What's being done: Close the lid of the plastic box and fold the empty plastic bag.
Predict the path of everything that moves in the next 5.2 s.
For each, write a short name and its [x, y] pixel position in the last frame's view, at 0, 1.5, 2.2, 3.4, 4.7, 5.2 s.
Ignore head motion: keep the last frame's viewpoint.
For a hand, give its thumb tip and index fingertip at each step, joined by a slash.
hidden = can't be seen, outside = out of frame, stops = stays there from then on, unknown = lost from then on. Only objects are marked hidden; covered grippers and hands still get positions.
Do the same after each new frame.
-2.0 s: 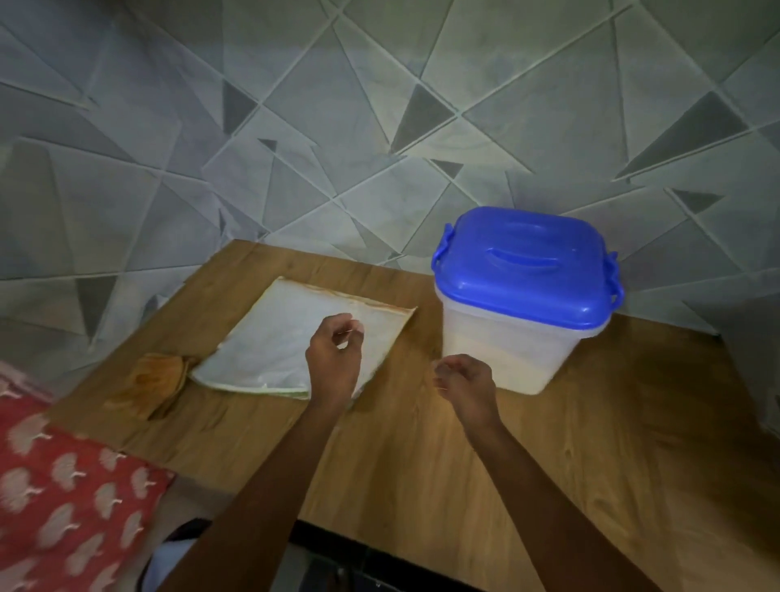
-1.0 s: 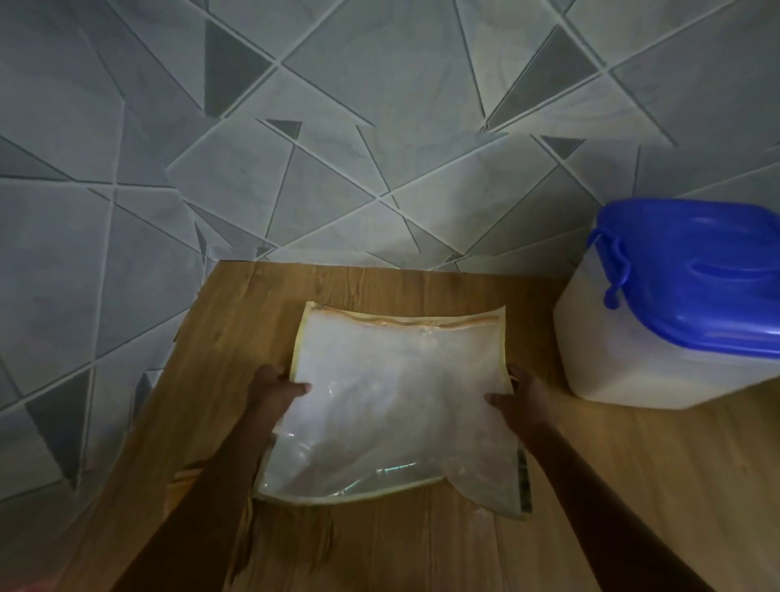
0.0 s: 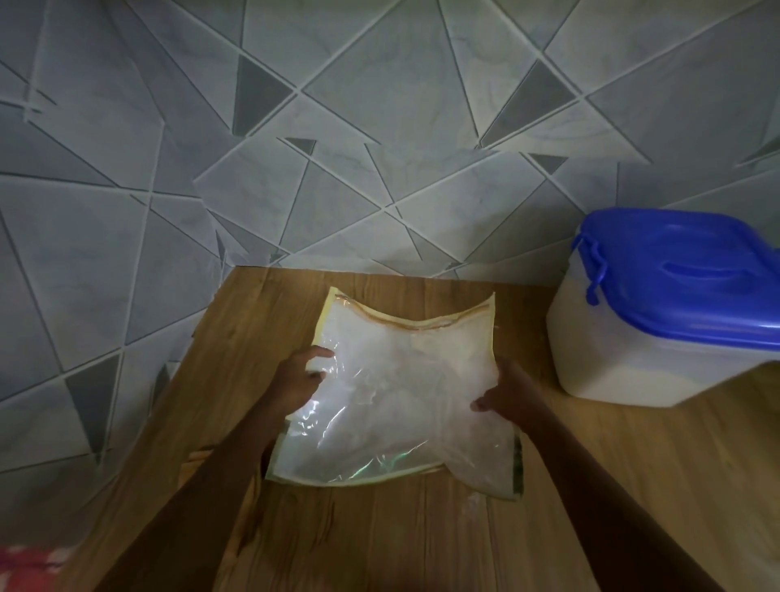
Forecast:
printed plastic bag: [402, 398] [418, 423] [391, 388] [365, 419] [381, 411] [386, 401]
left hand: [319, 375]/[335, 357] [344, 420]/[339, 376] [361, 370]/[355, 377] [326, 399]/[324, 382] unknown
right hand: [469, 409]/[476, 369] [493, 432]/[492, 432] [342, 411]/[347, 406] [414, 409]/[412, 391] [444, 435]/[427, 421] [462, 449]/[441, 438]

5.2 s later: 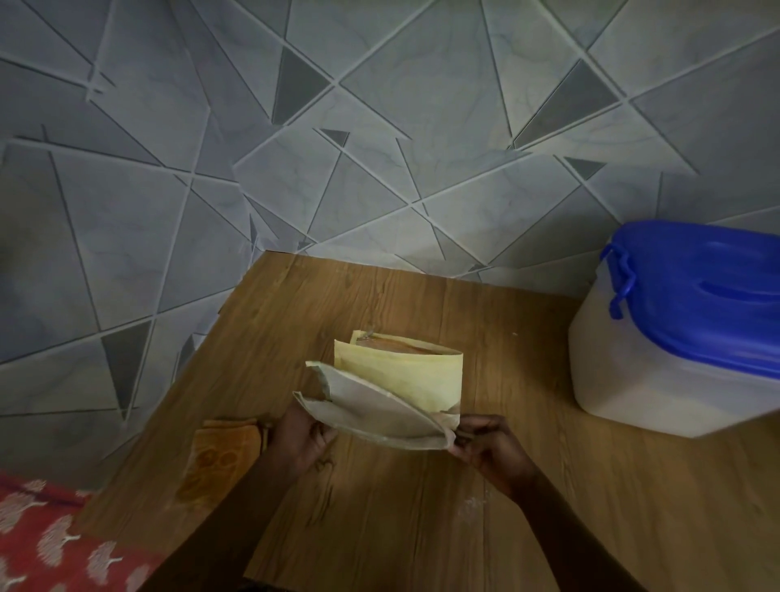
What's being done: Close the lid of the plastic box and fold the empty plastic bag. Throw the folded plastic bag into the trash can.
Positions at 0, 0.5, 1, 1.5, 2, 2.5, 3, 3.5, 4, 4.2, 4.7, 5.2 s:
printed plastic bag: [390, 393] [405, 406] [426, 472] [344, 565] outside outside outside outside outside outside outside hidden
left hand: [322, 400]/[335, 398] [360, 445]/[361, 455] [404, 535]/[411, 525] outside outside outside outside outside outside outside outside outside
right hand: [463, 451]/[443, 437] [475, 455]/[469, 441] [509, 545]/[500, 447] outside/[408, 542] outside outside outside outside/[268, 585] outside outside outside outside

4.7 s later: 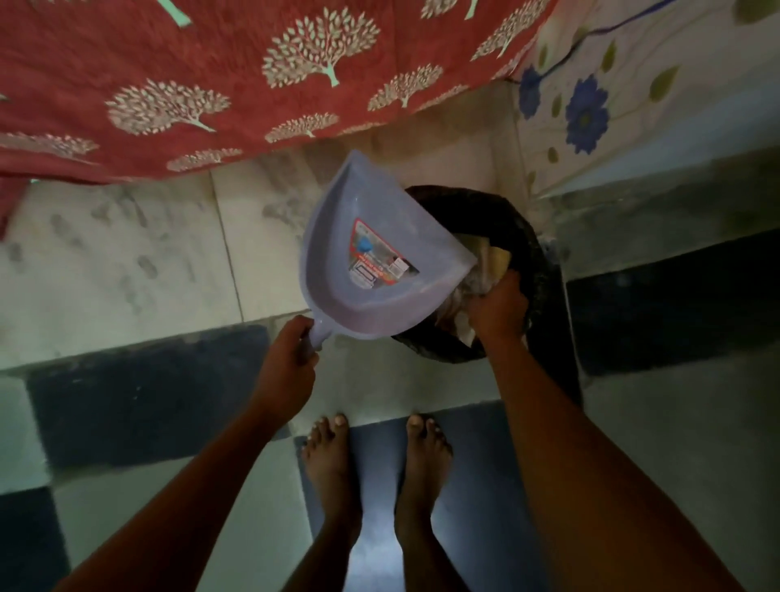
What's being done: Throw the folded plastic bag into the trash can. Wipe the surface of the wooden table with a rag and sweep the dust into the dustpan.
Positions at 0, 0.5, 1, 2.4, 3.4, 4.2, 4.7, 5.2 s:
printed plastic bag: [478, 283] hidden hidden [429, 260] stops
lavender plastic dustpan: [377, 253] [459, 265] hidden hidden hidden hidden hidden hidden
left hand: [307, 359]/[318, 338] [334, 470]/[344, 446] unknown
right hand: [466, 287]/[497, 277] [667, 419]/[692, 374] unknown

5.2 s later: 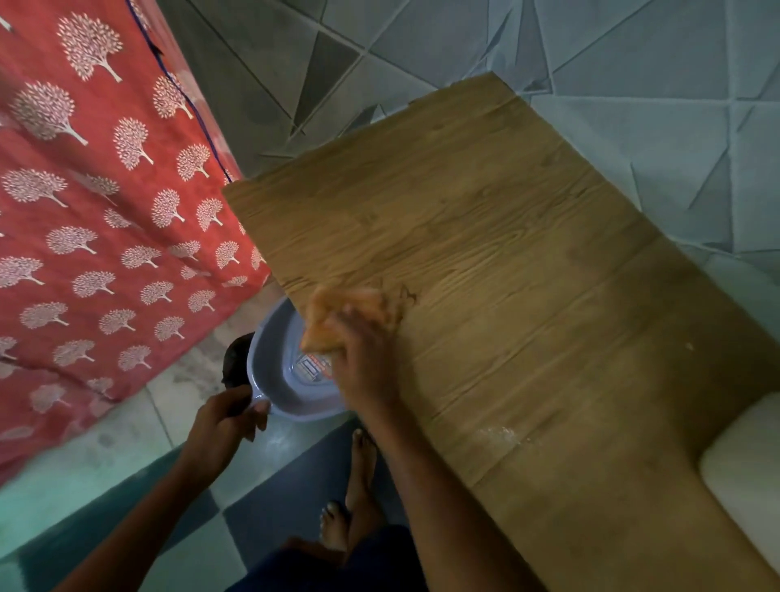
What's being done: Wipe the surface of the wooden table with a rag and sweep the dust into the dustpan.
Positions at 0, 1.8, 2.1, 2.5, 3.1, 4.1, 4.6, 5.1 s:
lavender plastic dustpan: [292, 366] [361, 442] [368, 455] [377, 473] [390, 502] [406, 546] [427, 591] outside
orange rag: [345, 315] [457, 381] [505, 368] [588, 376] [540, 427] [560, 496] [491, 505] [684, 568]
left hand: [265, 402]/[264, 420] [341, 474]/[339, 495] [350, 485]/[346, 509] [356, 504]/[350, 532] [366, 537]/[359, 571] outside outside outside
right hand: [346, 347]/[332, 323] [434, 410]/[435, 382] [522, 390]/[516, 354] [561, 406]/[603, 371] [556, 425]/[550, 411] [574, 509]/[570, 478] [472, 544]/[456, 502] outside/[680, 550]

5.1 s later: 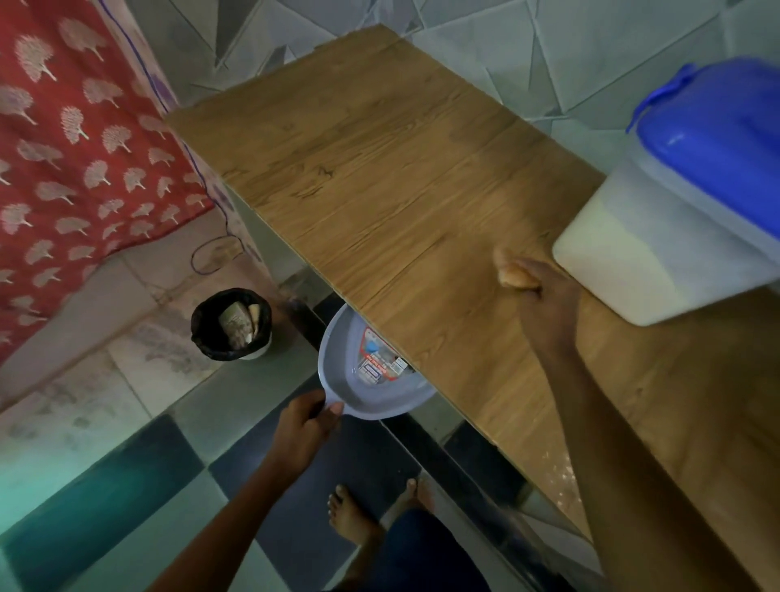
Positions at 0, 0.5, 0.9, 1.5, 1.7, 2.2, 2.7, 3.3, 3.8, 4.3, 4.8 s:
lavender plastic dustpan: [369, 367] [388, 387] [404, 393] [412, 408] [421, 417] [445, 446] [464, 476] [497, 503] [490, 524] [506, 513] [492, 528]
orange rag: [516, 271] [398, 344] [536, 264] [500, 313] [579, 310] [499, 398] [548, 407] [675, 375] [498, 490] [682, 408] [529, 524]
left hand: [342, 401]/[337, 423] [368, 421]/[363, 442] [383, 429]/[380, 451] [386, 445]/[386, 467] [390, 458]/[393, 482] [409, 497]/[414, 525] [438, 535]/[433, 567] [467, 557]/[463, 583] [473, 568]/outside [469, 563]/outside [475, 567]/outside
right hand: [526, 292]/[513, 262] [414, 366]/[392, 344] [548, 288]/[533, 265] [521, 324]/[511, 300] [565, 338]/[559, 309] [523, 405]/[508, 385] [528, 443]/[520, 415] [687, 401]/[681, 366] [519, 501]/[495, 484] [697, 438]/[682, 400] [574, 516]/[536, 485]

